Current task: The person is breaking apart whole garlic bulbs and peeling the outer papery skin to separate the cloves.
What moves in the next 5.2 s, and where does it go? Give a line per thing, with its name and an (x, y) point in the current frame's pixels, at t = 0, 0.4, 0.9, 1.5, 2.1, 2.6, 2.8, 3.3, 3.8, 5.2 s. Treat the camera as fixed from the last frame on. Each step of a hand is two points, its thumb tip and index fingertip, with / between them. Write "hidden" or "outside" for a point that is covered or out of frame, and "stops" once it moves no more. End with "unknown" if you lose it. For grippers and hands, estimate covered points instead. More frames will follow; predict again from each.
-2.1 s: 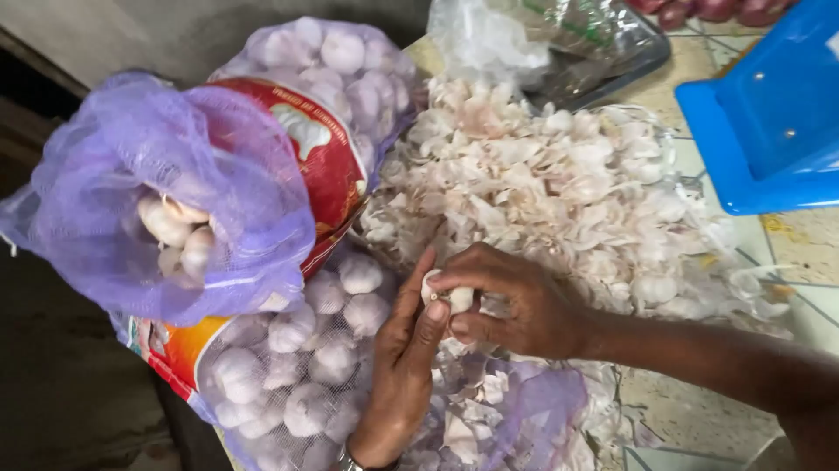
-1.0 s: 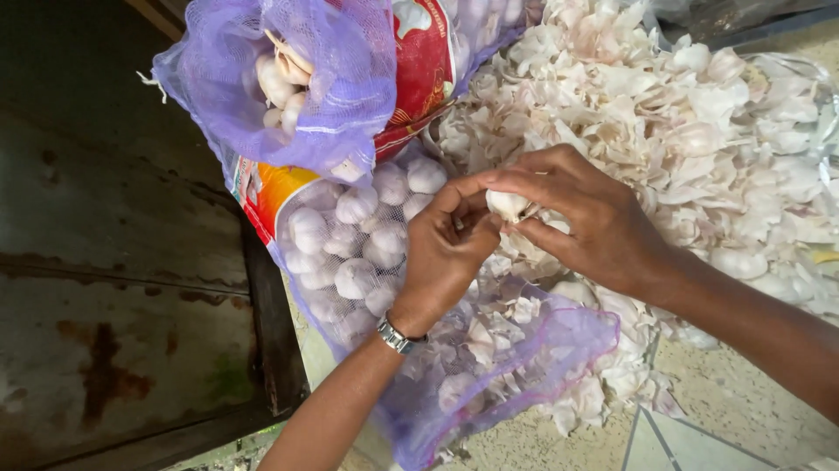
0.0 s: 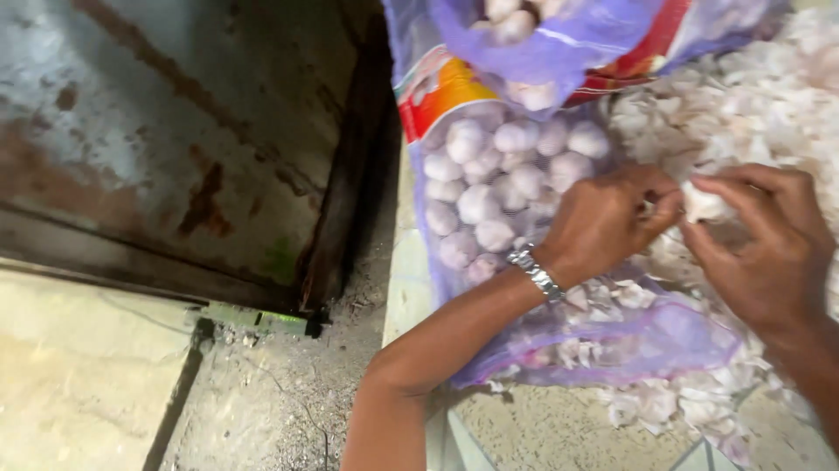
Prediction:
white garlic bulb: (705, 200) (730, 206) (728, 197) (726, 214) (721, 216) (739, 202) (734, 204) (729, 213) (749, 210) (743, 220)
left hand: (668, 204)/(676, 198) (653, 193)/(655, 184) (714, 211)/(719, 171) (694, 219)/(707, 179) (675, 216)/(687, 220) (720, 227)/(723, 173) (723, 224)/(720, 184) (688, 220)/(716, 188) (709, 207)/(713, 200) (685, 214)/(722, 207)
right hand: (692, 205)/(702, 176) (717, 223)/(739, 189) (710, 224)/(737, 183) (706, 227)/(731, 192) (706, 225)/(733, 190) (717, 236)/(745, 180) (717, 235)/(739, 188) (711, 239)/(743, 193) (722, 243)/(757, 191) (782, 217)/(729, 182)

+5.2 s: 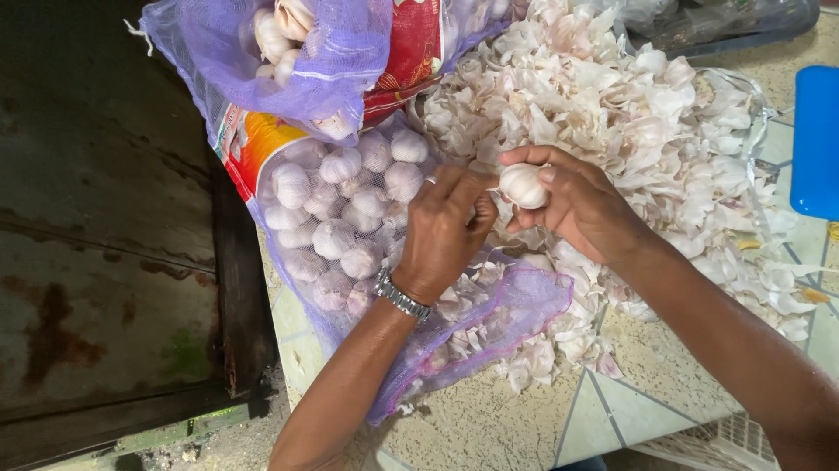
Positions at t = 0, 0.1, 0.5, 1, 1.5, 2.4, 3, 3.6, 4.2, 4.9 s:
white garlic bulb: (524, 184) (520, 176) (516, 167) (520, 170) (517, 175) (507, 177) (510, 175) (512, 176) (524, 157) (252, 45)
left hand: (480, 195)/(500, 181) (478, 192)/(498, 178) (515, 195)/(495, 145) (500, 183)/(494, 167) (496, 187)/(496, 165) (505, 195)/(492, 169) (493, 194)/(492, 161) (482, 193)/(480, 166) (478, 191)/(488, 186) (459, 208)/(465, 198)
right hand: (544, 175)/(506, 155) (544, 172)/(510, 144) (545, 158)/(521, 134) (547, 155)/(521, 138) (543, 160)/(527, 144) (518, 200)/(514, 168) (517, 194)/(519, 164) (510, 208)/(516, 165) (518, 184)/(524, 139) (239, 71)/(295, 48)

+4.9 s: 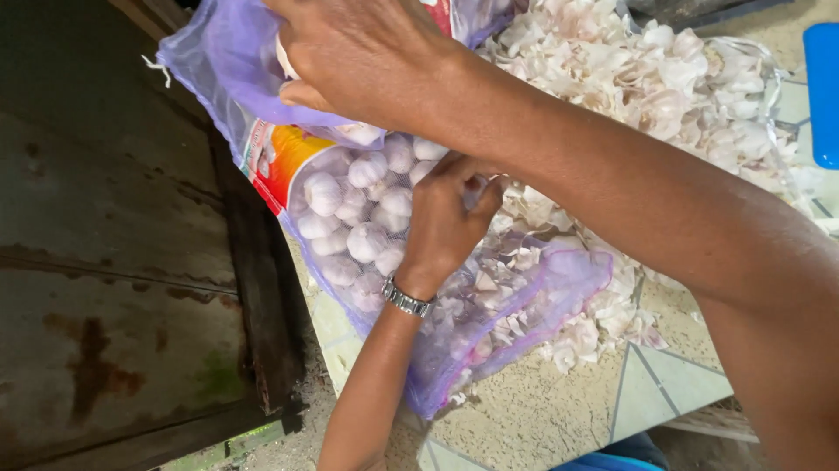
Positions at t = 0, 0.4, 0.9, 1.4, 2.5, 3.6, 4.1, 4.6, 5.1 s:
white garlic bulb: (288, 55) (301, 38) (320, 20) stops
pinkish-white garlic bulb: hidden hidden hidden (520, 127) (512, 163) (518, 165) (521, 167) (516, 167) (527, 176)
left hand: (496, 188)/(502, 178) (531, 223)/(544, 230) (434, 158)/(451, 122) (488, 151)/(483, 110) (530, 182)/(504, 132) (544, 188)/(515, 143) (537, 191)/(519, 140) (532, 186)/(508, 143) (544, 197)/(534, 148)
right hand: (283, 79)/(332, 52) (332, 46)/(329, 59) (489, 164)/(494, 167) (515, 139)/(517, 107) (536, 165)/(533, 163) (546, 155)/(547, 161) (563, 135)/(561, 125) (540, 163)/(535, 166) (562, 158)/(558, 163)

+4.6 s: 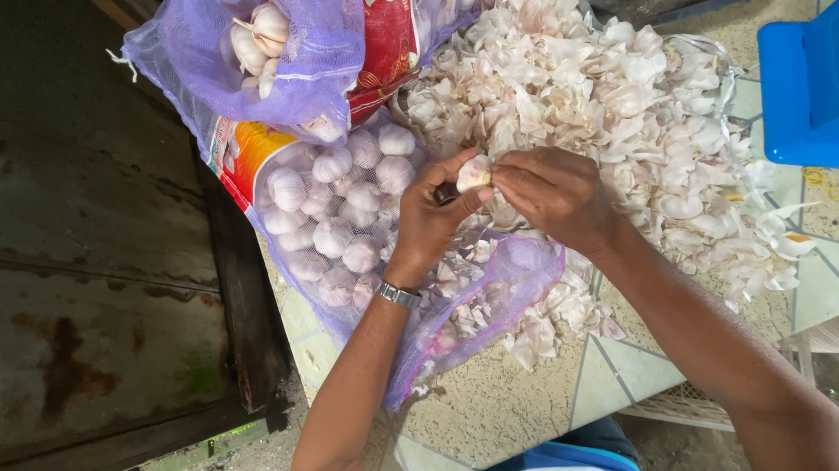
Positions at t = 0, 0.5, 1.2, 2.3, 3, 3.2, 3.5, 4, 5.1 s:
pinkish-white garlic bulb: (475, 175) (488, 184) (475, 161) (487, 181) (490, 179) (486, 190) (490, 191) (504, 169) (493, 171)
left hand: (491, 194)/(469, 151) (501, 204)/(493, 156) (482, 185)/(460, 134) (482, 200)/(471, 149) (483, 195)/(473, 170) (479, 206)/(476, 179) (458, 195)/(472, 168) (486, 181)/(486, 169) (468, 184)/(468, 183)
right hand: (495, 173)/(490, 175) (522, 166)/(518, 171) (494, 188)/(481, 144) (492, 198)/(477, 162) (482, 205)/(477, 150) (485, 199)/(471, 171) (483, 203)/(476, 171) (491, 186)/(494, 137) (491, 187)/(494, 163)

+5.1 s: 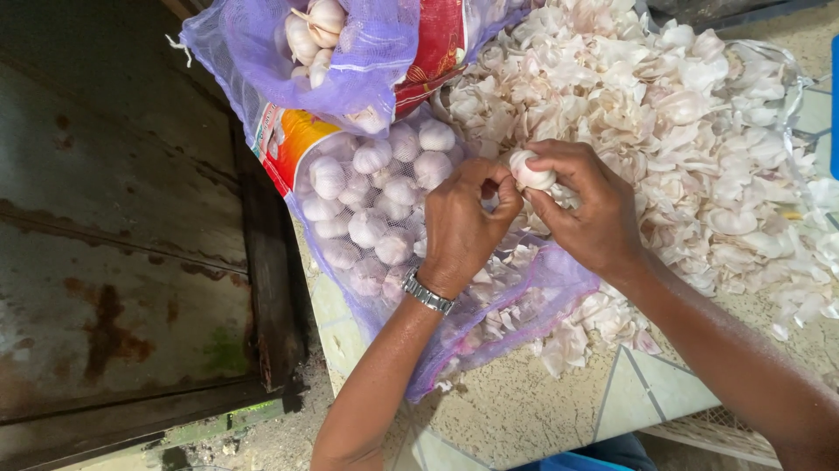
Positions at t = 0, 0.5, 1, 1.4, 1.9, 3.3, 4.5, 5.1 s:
pinkish-white garlic bulb: (532, 170) (545, 162) (529, 162) (532, 158) (530, 160) (544, 167) (560, 168) (535, 171)
left hand: (506, 181)/(506, 180) (485, 176)/(490, 174) (521, 184)/(513, 162) (510, 184)/(511, 154) (494, 179)/(504, 153) (532, 189)/(547, 166) (483, 173)/(503, 166) (532, 173)/(519, 159)
right hand: (529, 186)/(535, 162) (563, 165)/(550, 127) (532, 187)/(547, 144) (539, 180)/(554, 138) (535, 183)/(542, 145) (547, 190)/(547, 142) (578, 190)/(560, 142) (537, 200)/(532, 148)

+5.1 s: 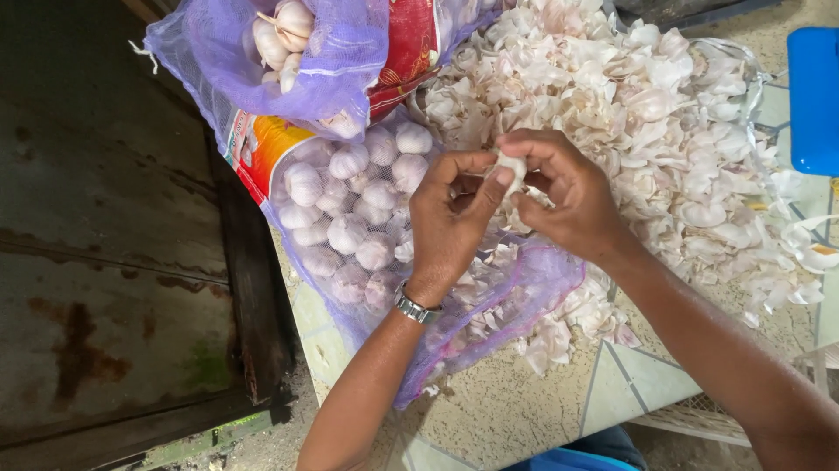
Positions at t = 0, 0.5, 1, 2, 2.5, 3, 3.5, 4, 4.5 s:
pinkish-white garlic bulb: (509, 171) (513, 167) outside hidden hidden hidden hidden hidden hidden
small white garlic bulb: hidden hidden hidden hidden (536, 245) (481, 148) (449, 177) (449, 183) (463, 190)
left hand: (506, 173)/(493, 160) (470, 185)/(468, 161) (203, 49)/(171, 74) (479, 335)/(493, 296) (501, 256)/(490, 219) (473, 159)/(467, 120) (438, 194)/(438, 157) (465, 202)/(438, 181) (470, 208)/(450, 183)
right hand: (512, 200)/(504, 149) (517, 186)/(508, 138) (177, 39)/outside (505, 222)/(511, 239) (537, 268)/(514, 248) (476, 174)/(468, 115) (466, 191)/(467, 145) (467, 174)/(456, 162) (490, 174)/(463, 158)

